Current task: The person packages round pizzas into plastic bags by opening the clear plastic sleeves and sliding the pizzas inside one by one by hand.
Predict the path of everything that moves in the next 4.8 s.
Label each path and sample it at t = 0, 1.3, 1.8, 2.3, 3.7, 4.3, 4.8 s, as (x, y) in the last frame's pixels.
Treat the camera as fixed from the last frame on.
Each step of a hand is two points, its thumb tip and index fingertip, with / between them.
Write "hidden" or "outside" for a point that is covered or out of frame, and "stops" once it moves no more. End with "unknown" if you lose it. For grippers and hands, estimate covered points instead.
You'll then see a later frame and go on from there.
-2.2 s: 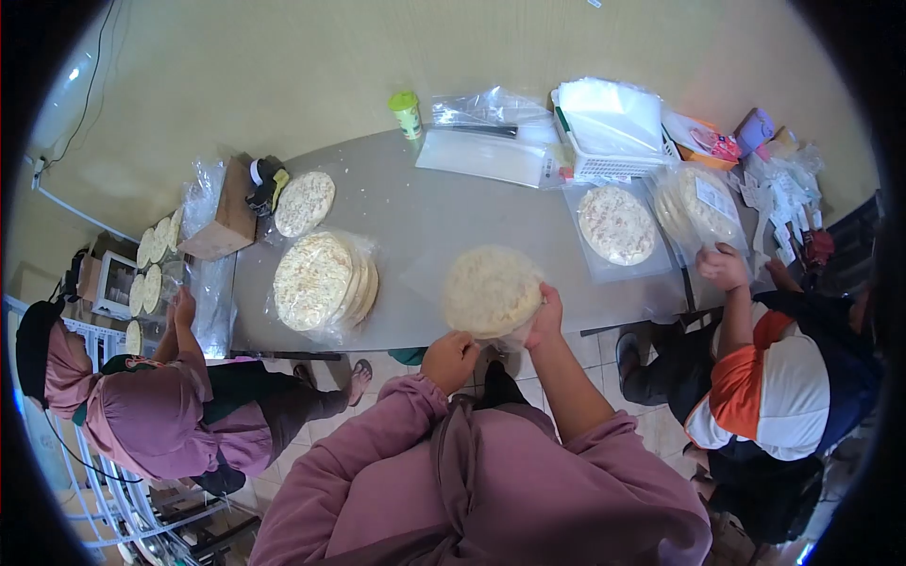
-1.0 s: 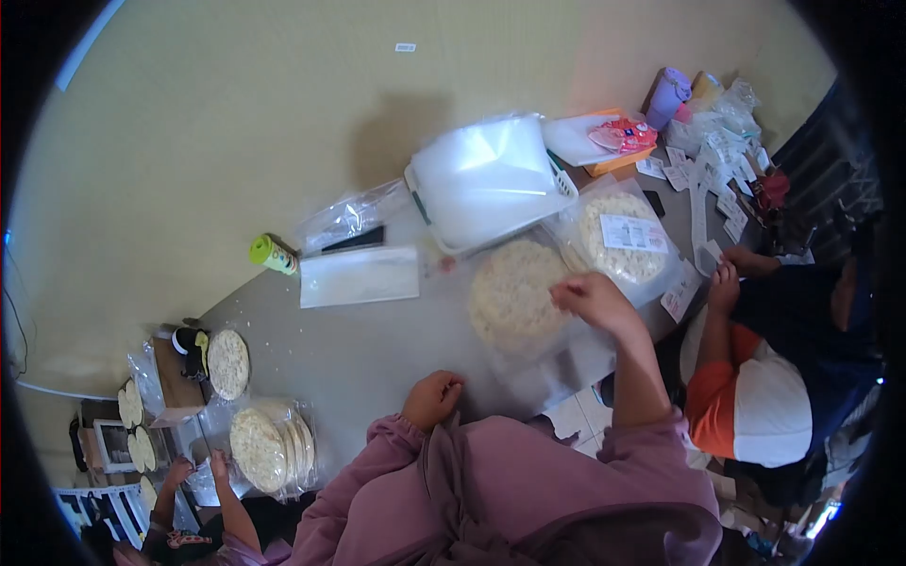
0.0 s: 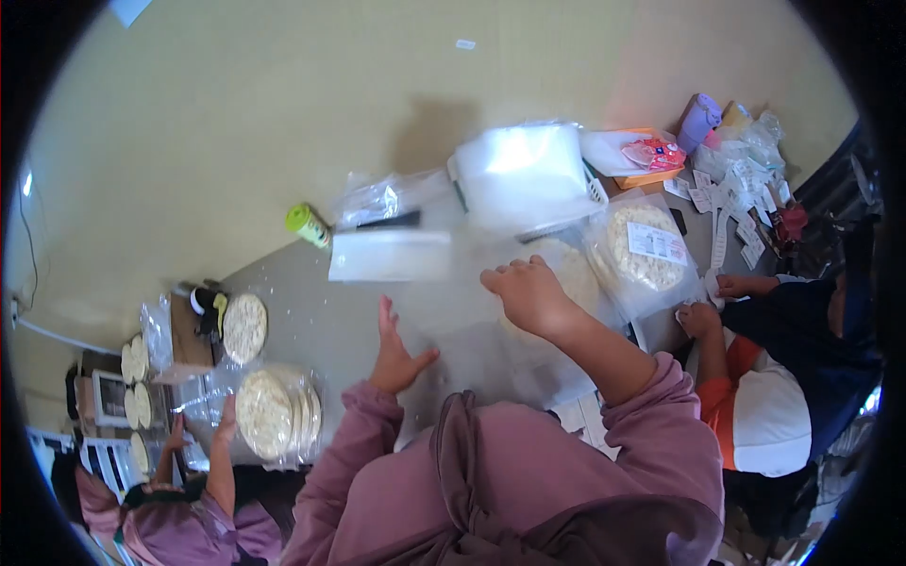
round film-wrapped pizza: (245, 327) (245, 327) (245, 327) (245, 327) (241, 330) (274, 313) (459, 446)
clear plastic bag: (460, 314) (404, 467) (362, 440) (323, 468) (268, 485) (270, 501) (320, 470)
left hand: (434, 344)/(400, 300) (382, 457)/(390, 451) (365, 433)/(361, 437) (320, 469)/(313, 463) (275, 543)/(268, 515) (273, 542)/(272, 516) (295, 472)/(294, 445)
right hand: (511, 285)/(503, 282) (446, 411)/(440, 410) (381, 423)/(370, 403) (358, 429)/(336, 416) (241, 314)/(248, 312) (301, 281)/(277, 280) (510, 409)/(466, 396)

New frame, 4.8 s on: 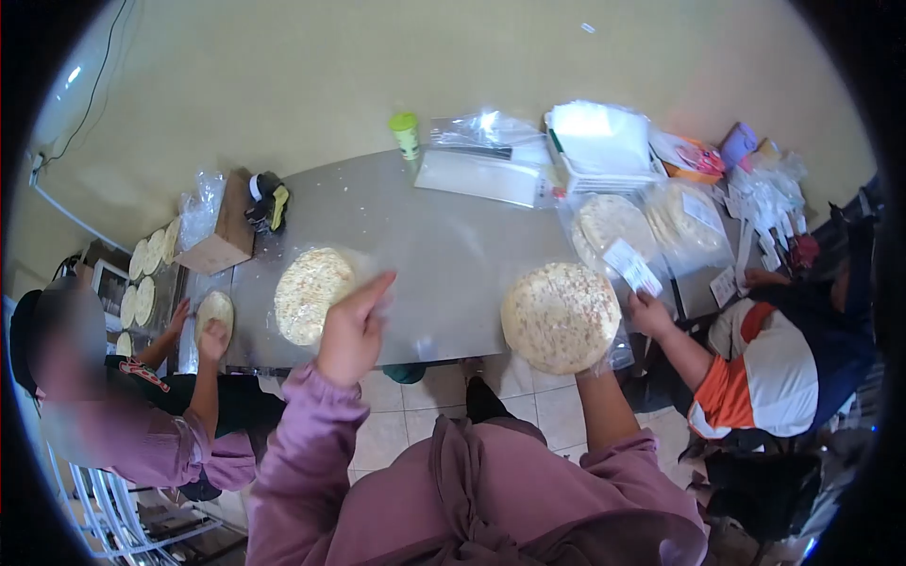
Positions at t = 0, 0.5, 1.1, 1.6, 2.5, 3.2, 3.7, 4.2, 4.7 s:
round film-wrapped pizza: (561, 318) (533, 356) (533, 302) (511, 301) (503, 300) (617, 225) stops
clear plastic bag: (418, 311) (496, 269) (497, 275) (498, 296) (501, 300) (617, 230) stops
left hand: (372, 323)/(391, 279) (469, 274)/(497, 245) (465, 303)/(475, 285) (480, 341)/(473, 341) (522, 383)/(515, 379) (540, 284)/(536, 285) (509, 278)/(509, 278) unknown
right hand: (607, 290)/(571, 271) (576, 316)/(543, 305) (569, 288)/(538, 271) (555, 290)/(526, 269) (531, 306)/(514, 297) (683, 226)/(706, 216) (592, 174)/(595, 166) unknown

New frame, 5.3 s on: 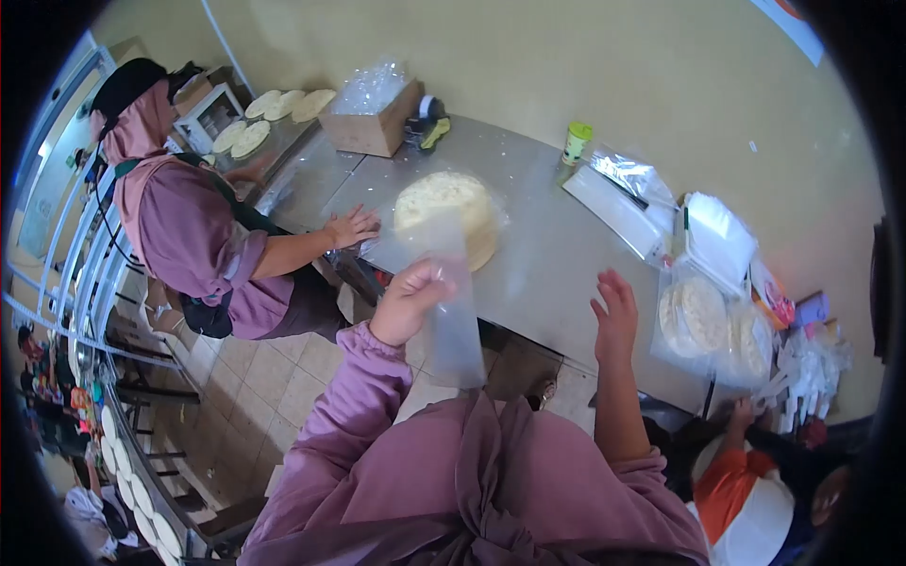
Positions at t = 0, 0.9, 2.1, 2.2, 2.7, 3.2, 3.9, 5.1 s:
round film-wrapped pizza: (442, 209) (442, 209) (442, 209) (442, 209) (442, 209) (447, 205) (653, 330) (641, 306)
clear plastic bag: (450, 297) (461, 322) (543, 285) (537, 288) (481, 325) (454, 353) (545, 316) (619, 270)
left hand: (451, 286)/(454, 284) (418, 314)/(410, 312) (483, 301)/(512, 275) (480, 309)/(506, 282) (419, 370)/(437, 332) (392, 379)/(409, 345) (471, 304)/(507, 265) (596, 274)/(622, 262)
right hand: (613, 292)/(610, 277) (496, 343)/(500, 338) (581, 273)/(575, 271) (567, 276)/(562, 274) (470, 218)/(472, 224) (470, 200)/(467, 193) (693, 336)/(677, 302) (665, 297)/(648, 277)

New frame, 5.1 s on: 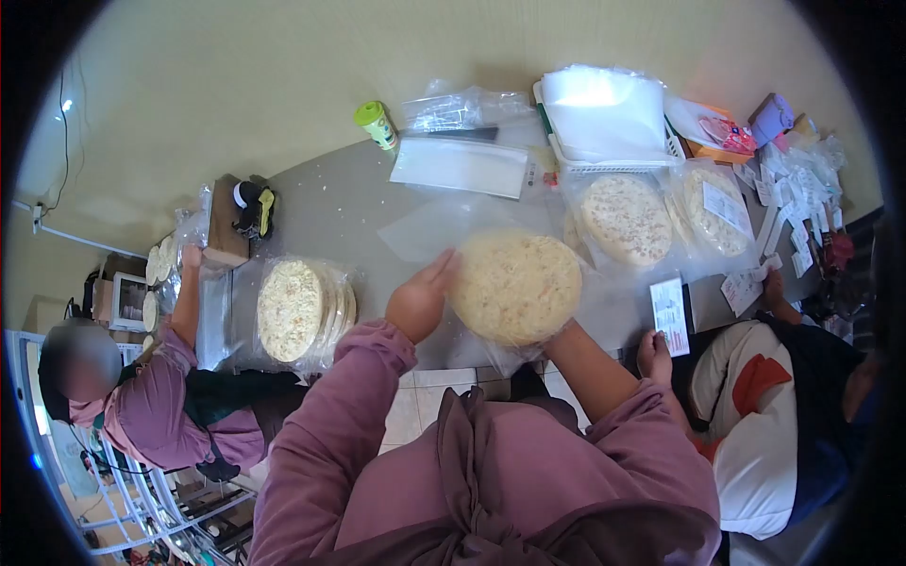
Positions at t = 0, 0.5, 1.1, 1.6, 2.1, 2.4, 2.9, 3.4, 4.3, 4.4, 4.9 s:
round film-wrapped pizza: (515, 286) (480, 297) (410, 328) (488, 267) (513, 253) stops
clear plastic bag: (460, 269) (462, 299) (410, 327) (488, 270) (513, 260) stops
clear plastic bag: hidden hidden hidden hidden hidden (608, 116) (530, 141) (434, 315) (335, 430) (333, 435) (349, 431)
left hand: (435, 291)/(457, 258) (442, 356)/(438, 355) (423, 394)/(416, 394) (446, 378)/(442, 365) (447, 330)/(450, 327) (458, 309)/(458, 309) (457, 287)/(457, 274) (375, 345)/(384, 325) (342, 457)/(333, 445) (343, 458)/(335, 441) (354, 449)/(348, 427)
right hand: (543, 256)/(505, 248) (506, 282)/(474, 266) (441, 329)/(435, 310) (497, 304)/(492, 288) (586, 189)/(586, 181) (591, 145)/(598, 138) (579, 161)/(578, 165) (510, 332)/(502, 343) (362, 405)/(350, 401) (356, 412)/(348, 406) (365, 409)/(340, 394)

